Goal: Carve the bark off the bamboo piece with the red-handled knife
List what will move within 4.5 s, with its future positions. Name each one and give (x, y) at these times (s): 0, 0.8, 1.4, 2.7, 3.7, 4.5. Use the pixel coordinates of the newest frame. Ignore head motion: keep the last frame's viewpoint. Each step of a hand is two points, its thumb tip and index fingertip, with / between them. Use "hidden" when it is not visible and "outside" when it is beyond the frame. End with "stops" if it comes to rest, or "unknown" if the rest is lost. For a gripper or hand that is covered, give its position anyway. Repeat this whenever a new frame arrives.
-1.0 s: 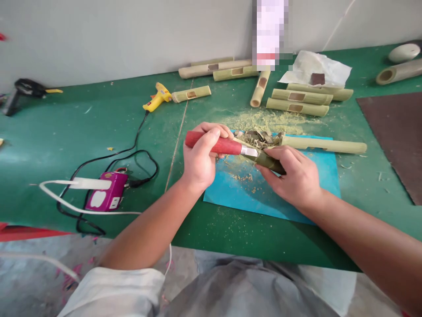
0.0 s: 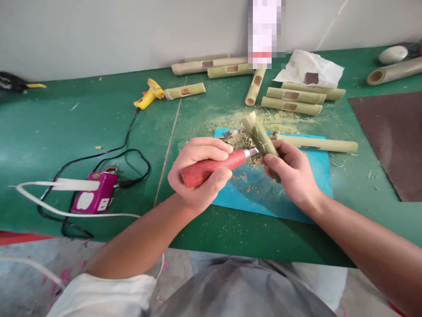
red-handled carving knife: (221, 165) (234, 154) (242, 157) (243, 162) (244, 161) (244, 164)
short green bamboo piece: (262, 144) (271, 138) (278, 130) (272, 135) (271, 134) (264, 135)
left hand: (232, 170)/(225, 158) (238, 156)/(234, 146) (253, 163)/(254, 147) (255, 166)/(254, 156) (259, 168)/(246, 171) (258, 171)/(241, 173)
right hand: (263, 156)/(263, 155) (268, 146)/(272, 146) (268, 152)/(278, 135) (259, 160)/(265, 162) (268, 158)/(271, 155) (266, 159)/(272, 156)

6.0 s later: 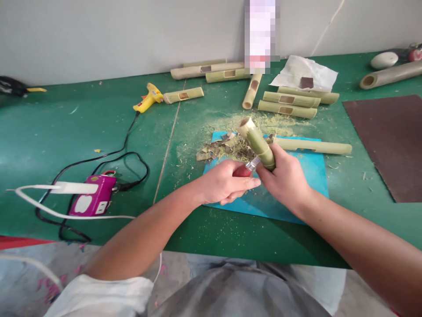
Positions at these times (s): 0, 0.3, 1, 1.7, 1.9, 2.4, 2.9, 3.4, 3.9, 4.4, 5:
red-handled carving knife: (241, 172) (242, 172) (241, 176) (241, 166) (239, 173) (229, 170) (208, 135) (211, 139) (213, 140) (210, 141) (214, 145)
short green bamboo piece: (258, 144) (256, 146) (257, 152) (258, 145) (256, 149) (249, 151) (270, 144) (254, 163) (253, 161) (251, 161) (249, 163)
left hand: (261, 183)/(241, 187) (262, 181)/(243, 185) (256, 186)/(241, 186) (245, 172)/(236, 174) (254, 186)/(239, 185) (232, 182)/(219, 177) (230, 141)/(223, 143) (234, 143)/(233, 141) (240, 147)/(234, 143) (236, 144)/(232, 141) (236, 150)/(228, 149)
right hand: (261, 168)/(264, 162) (259, 169)/(264, 165) (259, 179)/(253, 172) (258, 171)/(260, 169) (255, 172)/(256, 168) (257, 175)/(255, 172) (266, 167)/(256, 164) (256, 153)/(253, 169) (251, 160)/(253, 166) (254, 154)/(253, 165) (249, 174)/(251, 161)

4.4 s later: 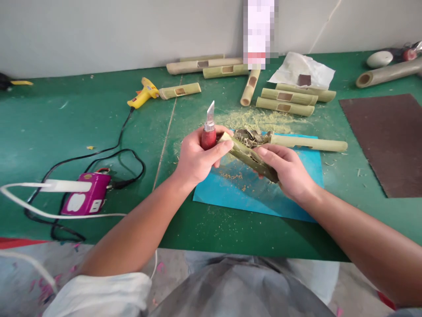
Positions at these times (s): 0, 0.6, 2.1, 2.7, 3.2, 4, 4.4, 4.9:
red-handled carving knife: (208, 137) (212, 142) (201, 129) (195, 127) (211, 121) (211, 144) (212, 160) (220, 157)
short green bamboo piece: (249, 158) (248, 160) (244, 149) (240, 165) (244, 161) (243, 161) (240, 168) (240, 168)
left hand: (234, 140)/(231, 137) (234, 146)/(226, 146) (223, 133)/(216, 140) (195, 114)/(211, 126) (214, 128)/(206, 120) unknown
right hand: (253, 151)/(251, 162) (248, 171)/(249, 158) (277, 138)/(260, 146) (256, 171)/(250, 161) (256, 172)/(254, 163) (254, 170)/(252, 161) (250, 175)/(250, 169) (242, 175)/(246, 171)

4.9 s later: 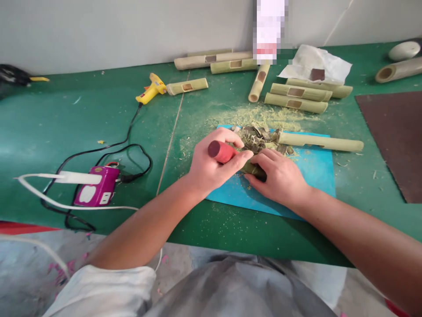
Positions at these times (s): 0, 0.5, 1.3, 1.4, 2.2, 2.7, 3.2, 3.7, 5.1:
red-handled carving knife: (228, 154) (223, 134) (226, 140) (227, 142) (241, 139) (227, 139) (214, 133) (200, 131) (201, 132)
short green bamboo piece: (247, 166) (245, 163) (246, 165) (246, 164) (246, 166) (242, 167) (240, 160) (240, 162) (244, 163)
left hand: (251, 153)/(242, 150) (239, 142)/(232, 134) (238, 157)/(236, 119) (238, 158)/(239, 131) (256, 139)/(245, 147) (250, 129)/(238, 151) (239, 122)/(233, 143) (228, 116)/(231, 145) (223, 119)/(228, 145)
right hand: (249, 173)/(252, 170) (250, 172)/(254, 167) (251, 172)/(254, 167) (251, 172)/(253, 167) (244, 172)/(249, 171) (241, 173)/(247, 174) (242, 168)/(245, 164) (245, 169)/(244, 162) (253, 173)/(245, 160)

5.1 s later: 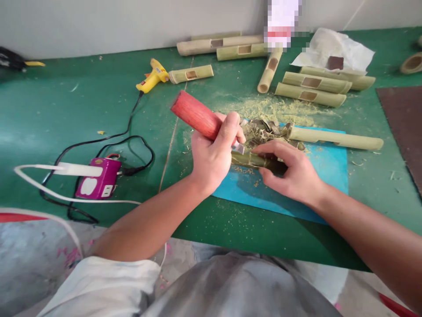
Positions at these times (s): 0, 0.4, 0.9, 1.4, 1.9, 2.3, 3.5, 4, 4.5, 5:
red-handled carving knife: (210, 124) (218, 146) (238, 157) (240, 154) (255, 142) (254, 137) (235, 129) (245, 140) (242, 133) (244, 134)
short green bamboo piece: (252, 159) (253, 163) (258, 172) (258, 174) (258, 168) (256, 168) (252, 165) stops
left hand: (235, 110)/(238, 139) (242, 140)/(250, 149) (265, 155)/(262, 159) (268, 154)/(260, 159) (278, 137)/(257, 156) (278, 129)/(258, 154) (260, 117)/(249, 141) (273, 132)/(259, 148) (276, 126)/(252, 149) (273, 127)/(258, 145)
right hand: (262, 170)/(253, 156) (262, 171)/(255, 153) (260, 176)/(269, 179) (259, 177)/(266, 179) (255, 173)/(258, 167) (254, 174)/(261, 170) (253, 172)/(262, 171) (258, 174)/(264, 174) stops

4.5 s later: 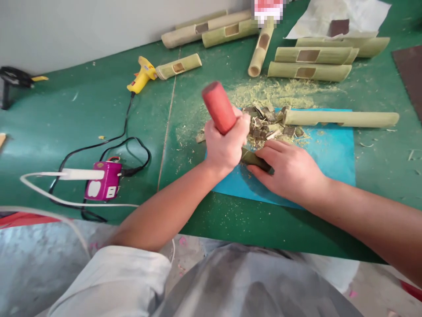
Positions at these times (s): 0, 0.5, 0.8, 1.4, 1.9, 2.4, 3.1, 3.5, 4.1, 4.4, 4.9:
red-handled carving knife: (226, 122) (228, 123) (235, 131) (228, 125) (225, 122) (223, 126) (223, 122) (228, 125) (221, 126) (220, 118) (223, 120)
left hand: (260, 110)/(240, 139) (257, 112)/(247, 134) (270, 121)/(246, 146) (257, 116)/(247, 136) (257, 113)/(239, 142) (251, 116)/(245, 139) (251, 109)/(244, 134) (240, 119)/(248, 138) (242, 108)/(237, 131) (239, 98)/(234, 126) (243, 101)/(239, 125)
right hand: (252, 164)/(258, 167) (252, 165)/(259, 167) (251, 166)/(258, 168) (252, 163)/(259, 165) (248, 166)/(257, 166) (249, 166)/(256, 164) (248, 165)/(255, 166) (248, 166)/(255, 167) (244, 168)/(252, 169) (248, 165)/(254, 166) (247, 165)/(254, 165)

